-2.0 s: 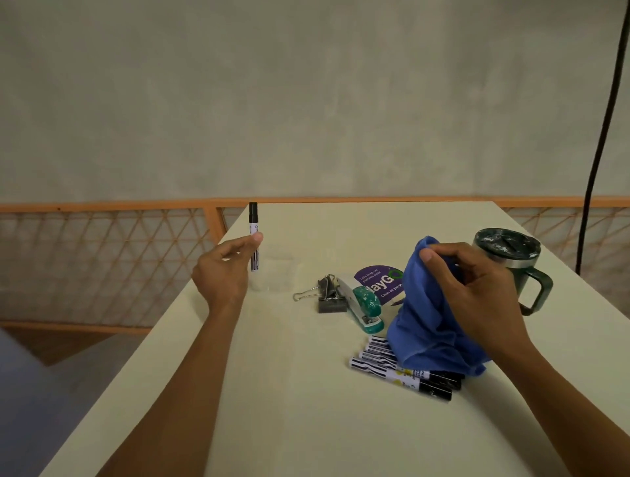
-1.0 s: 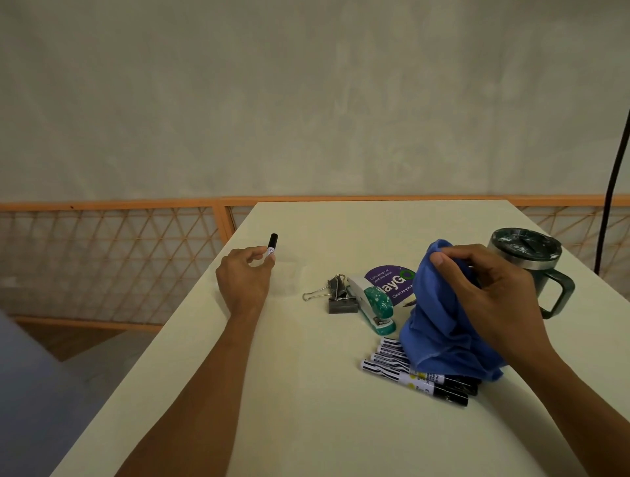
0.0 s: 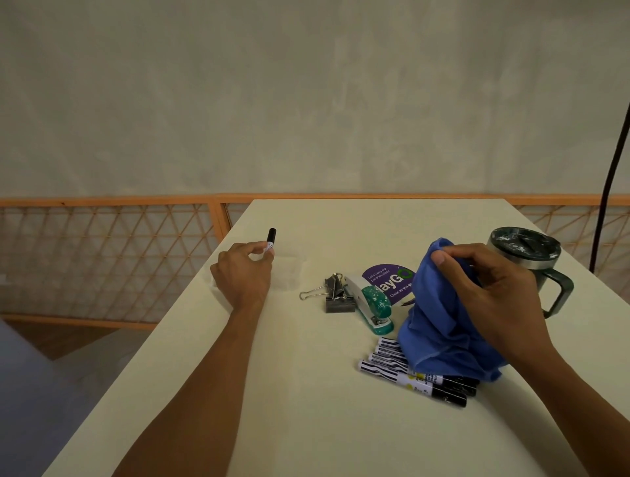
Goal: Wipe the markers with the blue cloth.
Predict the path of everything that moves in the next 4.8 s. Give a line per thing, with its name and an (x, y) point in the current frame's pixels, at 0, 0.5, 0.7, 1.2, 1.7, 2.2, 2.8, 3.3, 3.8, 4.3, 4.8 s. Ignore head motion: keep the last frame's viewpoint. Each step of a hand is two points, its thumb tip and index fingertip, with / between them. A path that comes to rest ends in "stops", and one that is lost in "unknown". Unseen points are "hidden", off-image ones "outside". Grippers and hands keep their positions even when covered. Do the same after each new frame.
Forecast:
blue cloth: (441, 323) (441, 322) (441, 322) (442, 322) (444, 323) (446, 321) (547, 296) (499, 320) (457, 312) (424, 291) (425, 275)
black-capped striped marker: (412, 384) (412, 384) (412, 384) (412, 384) (412, 384) (412, 384) (412, 384) (409, 373) (381, 277) (379, 277) (372, 275)
left hand: (269, 244)/(265, 243) (270, 242)/(266, 243) (271, 242)/(267, 244) (270, 241)/(265, 244) (220, 264)/(230, 252) (223, 272)/(233, 266) (412, 368)/(400, 352) (420, 380)/(413, 365) (380, 288)/(375, 280) (381, 283)/(380, 269) (371, 281)/(368, 267)
right hand: (443, 262)/(438, 255) (445, 261)/(440, 254) (445, 262)/(441, 254) (446, 261)/(441, 253) (451, 260)/(447, 252) (454, 256)/(451, 250) outside (516, 237)/(519, 223) (444, 277)/(424, 263) (403, 308)/(405, 267) (435, 301)/(415, 252)

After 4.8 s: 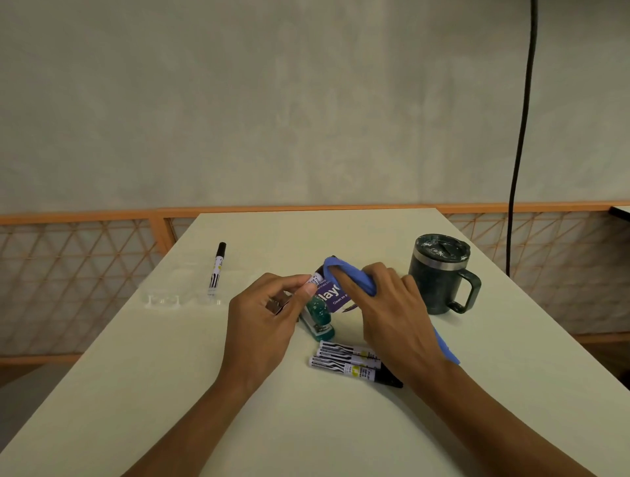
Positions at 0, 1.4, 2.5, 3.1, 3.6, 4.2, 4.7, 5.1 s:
blue cloth: (359, 281) (371, 307) (363, 318) stops
black-capped striped marker: (311, 284) (313, 285) (324, 294) (322, 291) (322, 290) (325, 292) (331, 291) (332, 292)
left hand: (307, 290)/(305, 277) (315, 290)/(313, 274) (329, 298)/(327, 280) (319, 296)/(317, 285) (319, 298)/(317, 283) (324, 301)/(318, 285) (328, 305)/(321, 287) (330, 309)/(325, 288)
right hand: (370, 305)/(348, 260) (374, 271)/(371, 260) (360, 277)/(355, 265) (362, 277)/(360, 261) (374, 268)/(365, 262) (369, 272)/(363, 263) stops

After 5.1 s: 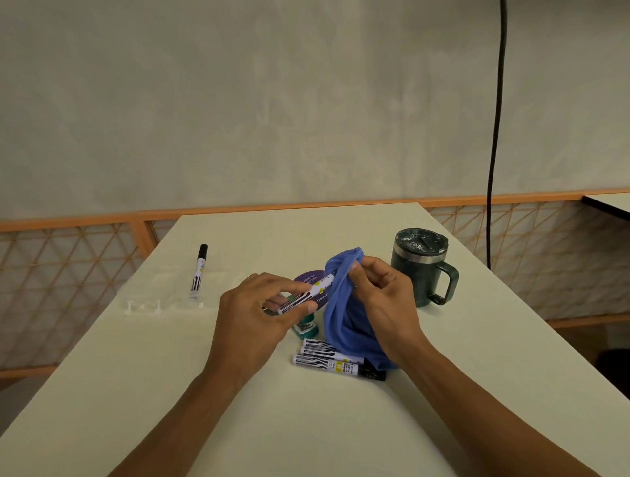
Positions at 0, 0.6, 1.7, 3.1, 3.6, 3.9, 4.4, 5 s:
blue cloth: (345, 315) (348, 312) (345, 284) (344, 295) (336, 300) (336, 300) (339, 298) (333, 306)
black-capped striped marker: (314, 290) (319, 288) (310, 269) (330, 271) (313, 251) (329, 258) (334, 244) (336, 255)
left hand: (312, 306)/(305, 286) (315, 307)/(302, 284) (334, 300)/(326, 286) (298, 290)/(301, 287) (284, 278)/(292, 283) (309, 293)/(310, 289) (323, 300)/(315, 300) (273, 263)/(279, 262)
right hand: (354, 268)/(345, 263) (356, 261)/(348, 259) (354, 232)/(346, 218) (367, 238)/(363, 232) (355, 257)/(340, 244) (338, 255)/(331, 250) (340, 240)/(328, 234) (332, 256)/(326, 263)

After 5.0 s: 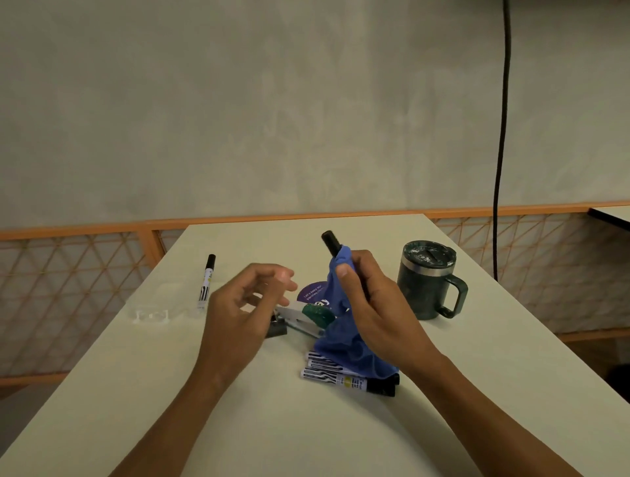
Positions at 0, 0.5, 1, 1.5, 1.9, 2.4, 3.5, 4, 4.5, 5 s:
blue cloth: (344, 320) (324, 338) (327, 335) (335, 336) (320, 330) (326, 340) (330, 334) (314, 336) (322, 340) (355, 315)
black-capped striped marker: (346, 268) (320, 303) (325, 304) (307, 294) (326, 308) (317, 306) (292, 271) (281, 273) (277, 280) (306, 296)
left hand: (283, 276)/(289, 274) (285, 277)/(282, 295) (286, 286)/(287, 284) (265, 278)/(269, 271) (290, 285)/(287, 288) (276, 284)/(282, 279) (243, 257)/(261, 266) (286, 277)/(297, 289) (279, 275)/(285, 291) (312, 299)/(307, 304)
right hand: (342, 269)/(336, 276) (316, 304)/(315, 308) (321, 299)/(324, 317) (327, 306)/(330, 319) (305, 312)/(311, 311) (313, 314)/(332, 328) (328, 296)/(342, 320) (316, 314)/(324, 334) (325, 310)/(329, 325) (369, 269)/(355, 250)

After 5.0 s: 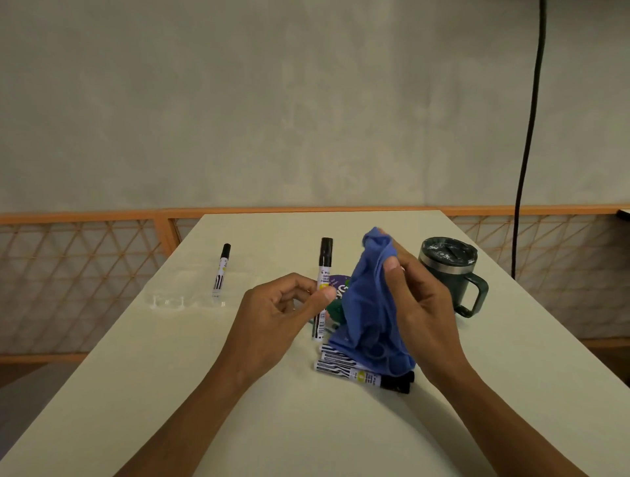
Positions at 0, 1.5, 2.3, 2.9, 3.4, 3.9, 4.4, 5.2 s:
blue cloth: (373, 310) (361, 318) (366, 320) (372, 321) (363, 323) (366, 323) (364, 323) (391, 294)
black-capped striped marker: (323, 288) (324, 289) (339, 301) (300, 276) (210, 239) (220, 263) (215, 264) (219, 269)
left hand: (330, 291)/(324, 296) (324, 297)/(307, 298) (327, 294)/(343, 309) (294, 279)/(308, 281) (218, 236)/(211, 246) (229, 262)/(217, 267) (227, 264)/(214, 265) (264, 270)/(255, 268)
right hand: (389, 264)/(375, 243) (376, 284)/(367, 268) (370, 275)/(363, 263) (384, 266)/(379, 264) (373, 278)/(368, 274) (374, 279)/(370, 273) (373, 278)/(370, 271) (451, 230)/(442, 225)

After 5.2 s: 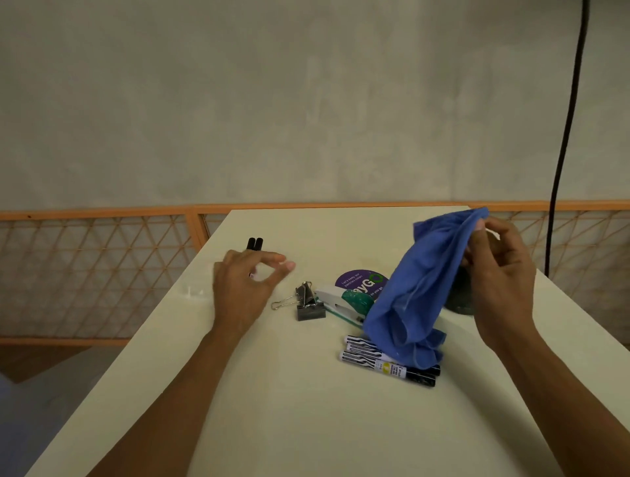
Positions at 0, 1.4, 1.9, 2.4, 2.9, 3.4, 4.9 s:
blue cloth: (417, 288) (411, 315) (399, 313) (397, 317) (395, 315) (395, 315) (391, 310)
black-capped striped marker: (388, 369) (360, 306) (350, 284) (350, 292) (357, 294) (360, 292) (355, 291)
left hand: (291, 263)/(282, 261) (347, 315)/(344, 309) (340, 296)/(336, 294) (344, 302)/(339, 295) (353, 304)/(347, 299) (352, 303)/(348, 297) (352, 303)/(344, 292)
right hand: (481, 224)/(472, 219) (428, 260)/(425, 264) (413, 275)/(400, 260) (401, 281)/(394, 278) (400, 281)/(399, 265) (407, 272)/(398, 271) (402, 264)/(387, 269)

